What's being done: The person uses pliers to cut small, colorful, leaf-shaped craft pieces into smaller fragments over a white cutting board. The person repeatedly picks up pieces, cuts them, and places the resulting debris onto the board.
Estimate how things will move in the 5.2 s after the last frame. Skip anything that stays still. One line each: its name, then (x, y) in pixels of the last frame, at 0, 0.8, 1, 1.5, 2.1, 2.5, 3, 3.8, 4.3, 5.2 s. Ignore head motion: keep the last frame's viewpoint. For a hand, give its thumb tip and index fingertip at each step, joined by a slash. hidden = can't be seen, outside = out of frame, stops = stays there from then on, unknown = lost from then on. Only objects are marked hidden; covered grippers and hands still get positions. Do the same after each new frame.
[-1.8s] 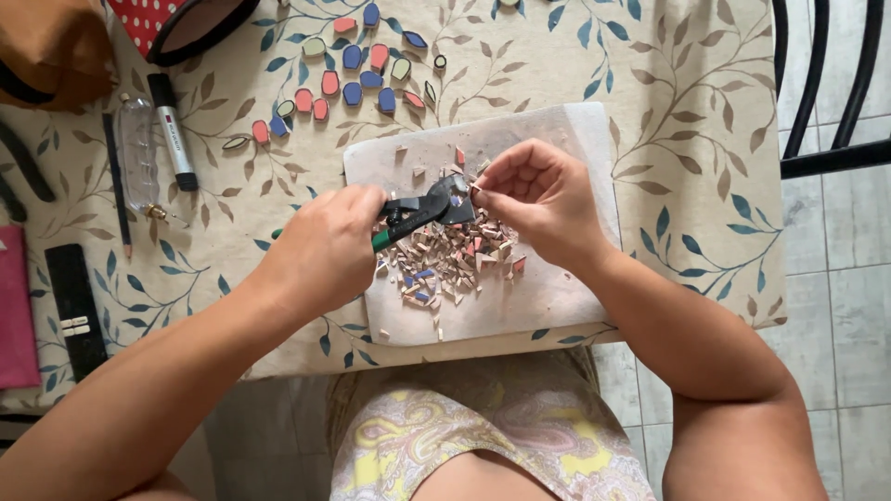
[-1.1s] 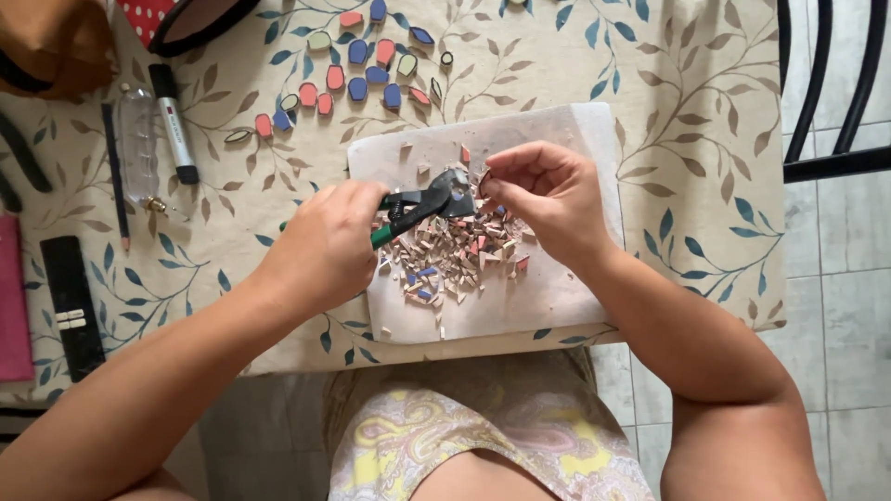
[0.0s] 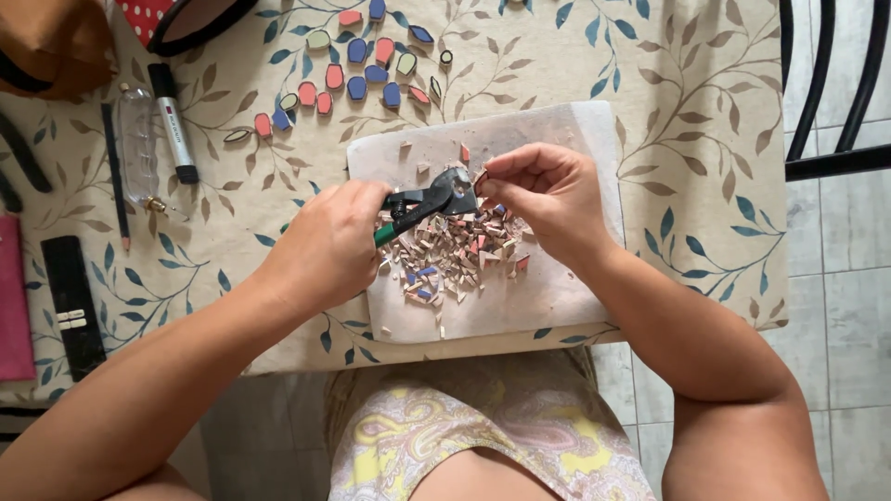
black tile nippers with green handles: (426, 205) (428, 204) (425, 200) (425, 208) (428, 208) (413, 208) (216, 271) (74, 334) (66, 330) (1, 325)
red leaf-shaped tile: (480, 180) (482, 177) (482, 177) (479, 181) (480, 183) (480, 182) (487, 168) (452, 76) stops
left hand: (374, 238)/(385, 203) (375, 239)/(379, 227) (370, 235)/(379, 218) (367, 243)/(381, 214) (370, 240)/(380, 224) (357, 244)/(371, 229) (262, 304)/(249, 271) (169, 340)/(143, 324) (188, 334)/(125, 313) (150, 320)/(40, 334)
right hand: (481, 189)/(492, 168) (482, 188)/(491, 168) (481, 187)/(492, 166) (482, 191)/(490, 169) (483, 192)/(490, 172) (484, 193)/(490, 171) (488, 180)/(496, 155) (447, 75)/(443, 65) (368, 259)/(364, 229) (357, 252)/(347, 226)

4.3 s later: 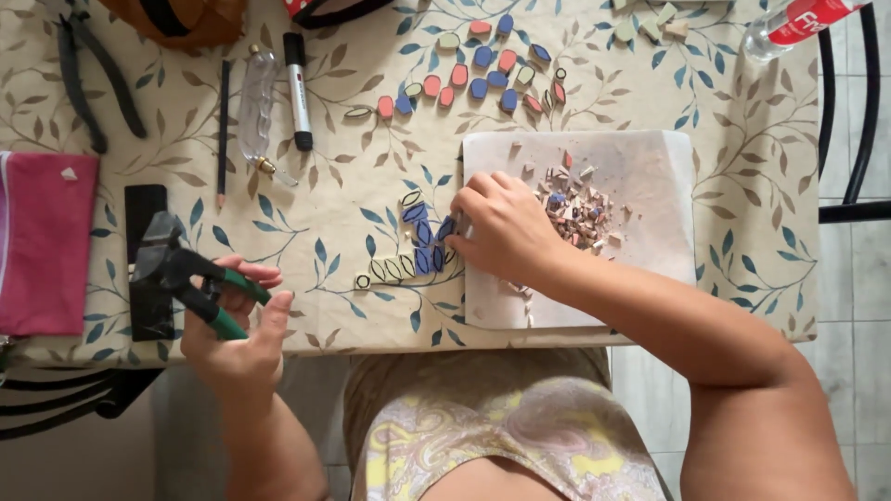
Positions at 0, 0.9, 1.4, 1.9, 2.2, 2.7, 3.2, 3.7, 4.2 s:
black tile nippers with green handles: (178, 269) (130, 250) (148, 270) (202, 253) (199, 249) (222, 241) (249, 220) (457, 193) (516, 201)
blue leaf-shaped tile: (445, 228) (462, 213) (494, 223) hidden hidden hidden (590, 197) (580, 187) (594, 199)
left hand: (291, 291)/(235, 260) (263, 270)/(167, 266) (277, 291)/(213, 259) (201, 320)/(237, 280) (200, 307)/(224, 304) (268, 304)/(261, 320) (314, 269)/(291, 230) (443, 231)/(439, 201) (474, 220)/(468, 204)
right hand: (454, 244)/(460, 213) (467, 230)/(465, 203) (468, 255)/(463, 232) (448, 251)/(446, 246) (444, 250)/(438, 240) (462, 245)/(465, 248) (581, 223)/(566, 181) (577, 216)/(575, 168) (584, 217)/(582, 186)

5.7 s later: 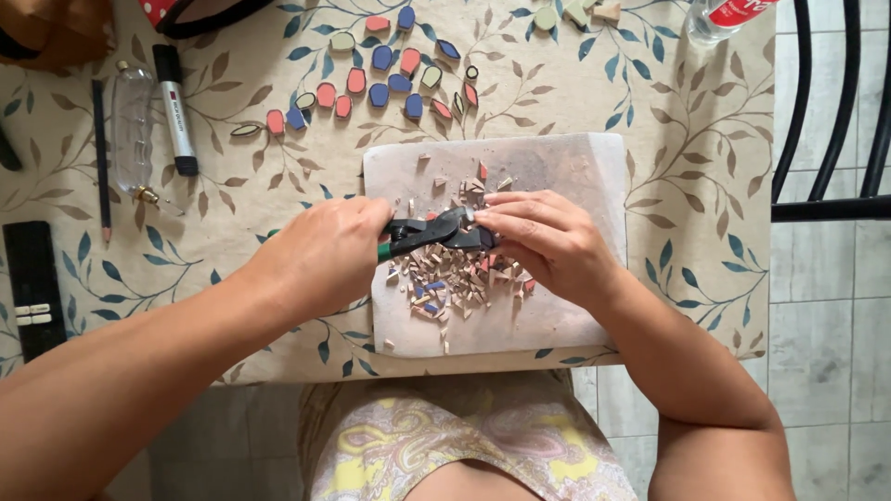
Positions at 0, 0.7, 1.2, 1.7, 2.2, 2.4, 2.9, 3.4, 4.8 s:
black tile nippers with green handles: (430, 232) (418, 207) (438, 229) (439, 230) (436, 220) (434, 218) (441, 232) (442, 231) (426, 222)
blue leaf-shaped tile: (487, 238) (499, 215) (497, 221) (499, 222) (509, 212) (510, 211) (510, 214) (508, 216) (521, 185)
left hand: (359, 242)/(370, 248) (351, 238)/(369, 229) (372, 249)/(389, 244) (373, 250)/(388, 247) (379, 251)/(382, 240) (385, 248)/(388, 235) (401, 264)/(404, 241) (394, 266)/(401, 245) (388, 260)/(395, 231)
right hand: (489, 243)/(481, 220) (497, 229)/(496, 194) (494, 234)/(492, 199) (494, 234)/(492, 199) (498, 224)/(508, 186) (501, 221)/(511, 186) (504, 225)/(512, 191) (499, 231)/(512, 196) (521, 207)/(509, 162)

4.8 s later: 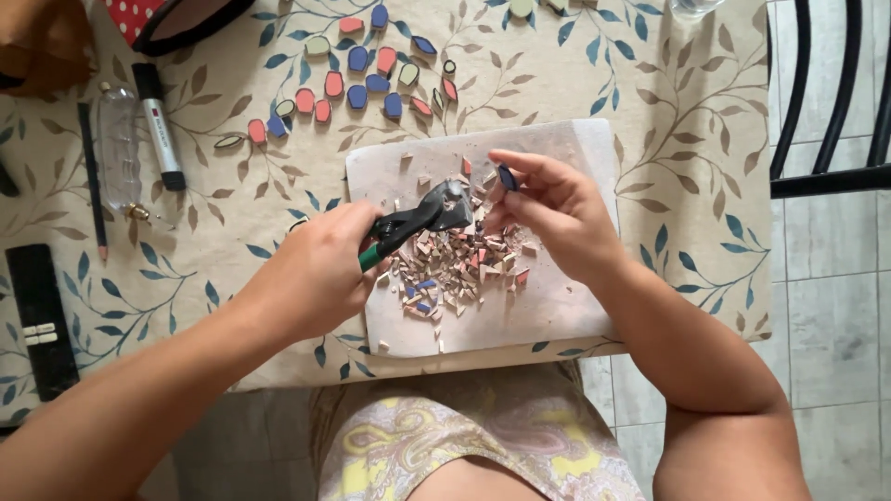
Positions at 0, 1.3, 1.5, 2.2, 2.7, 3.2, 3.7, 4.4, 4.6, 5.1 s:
black tile nippers with green handles: (415, 221) (437, 233) (435, 234) (438, 230) (427, 220) stops
blue leaf-shaped tile: (507, 178) (501, 216) (501, 216) (504, 211) (502, 208) (497, 216) (501, 211) (497, 215) stops
left hand: (379, 261)/(384, 232) (392, 269)/(398, 236) (389, 272)/(398, 239) (384, 270)/(391, 249) (385, 259)/(390, 227) (387, 258)/(394, 231) (381, 255)/(382, 243) (374, 252)/(387, 228) (376, 255)/(390, 226) (375, 253)/(387, 234)
right hand: (508, 200)/(493, 156) (508, 219)/(489, 193) (510, 217)/(490, 192) (504, 213)/(491, 185) (501, 211)/(498, 193) (495, 218)/(493, 204) (498, 215)/(495, 203) (498, 217)/(495, 211) stops

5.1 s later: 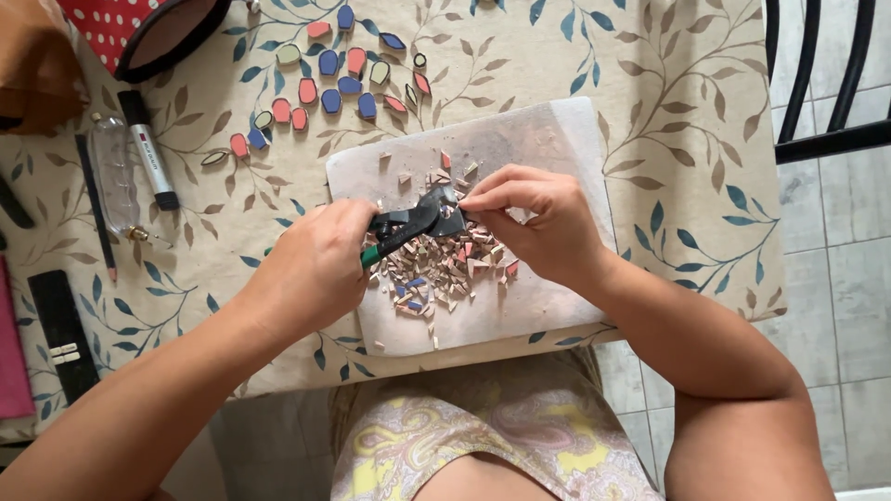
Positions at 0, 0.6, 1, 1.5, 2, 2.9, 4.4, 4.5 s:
black tile nippers with green handles: (412, 223) (400, 216) (215, 279) (26, 381) (50, 362) (36, 351) (402, 244) (402, 245)
blue leaf-shaped tile: (466, 213) (469, 208) (473, 195) (467, 91) (461, 88) (450, 83) stops
pale green leaf-shaped tile: (287, 237) (287, 237) (287, 237) (287, 237) (287, 237) (298, 207) (451, 244) (451, 244)
left hand: (359, 255)/(370, 236) (351, 252)/(362, 238) (251, 306)/(237, 299) (138, 356)/(110, 349) (167, 358)/(113, 337) (150, 328)/(101, 324) (373, 279)/(366, 251) (374, 278)/(367, 252)
right hand: (472, 208)/(462, 208) (476, 207)/(469, 197) (479, 199)/(477, 185) (472, 83)/(464, 77) (405, 120)/(402, 124) (313, 219)/(313, 196) (447, 253)/(452, 229) (448, 252)/(452, 230)

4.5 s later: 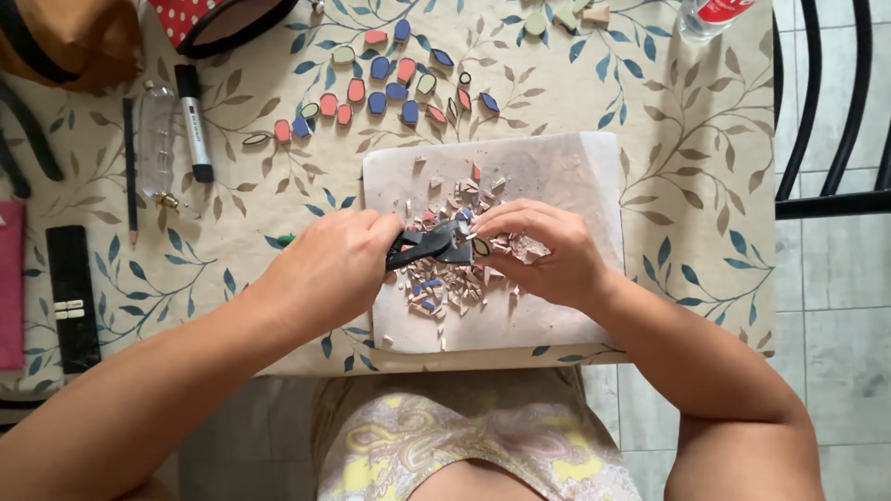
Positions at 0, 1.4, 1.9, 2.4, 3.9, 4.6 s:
black tile nippers with green handles: (423, 246) (427, 227) (436, 231) stops
pale green leaf-shaped tile: (480, 246) (490, 225) (493, 228) (495, 226) stops
left hand: (392, 274)/(390, 248) (372, 236)/(381, 239) (384, 250)/(398, 239) (384, 245)/(400, 240) (400, 259)/(396, 241) (400, 255)/(396, 252)
right hand: (472, 256)/(479, 235) (483, 233)/(485, 211) (483, 239)/(492, 216) (487, 235)/(494, 214) (489, 230)/(502, 205) (485, 234)/(499, 209)

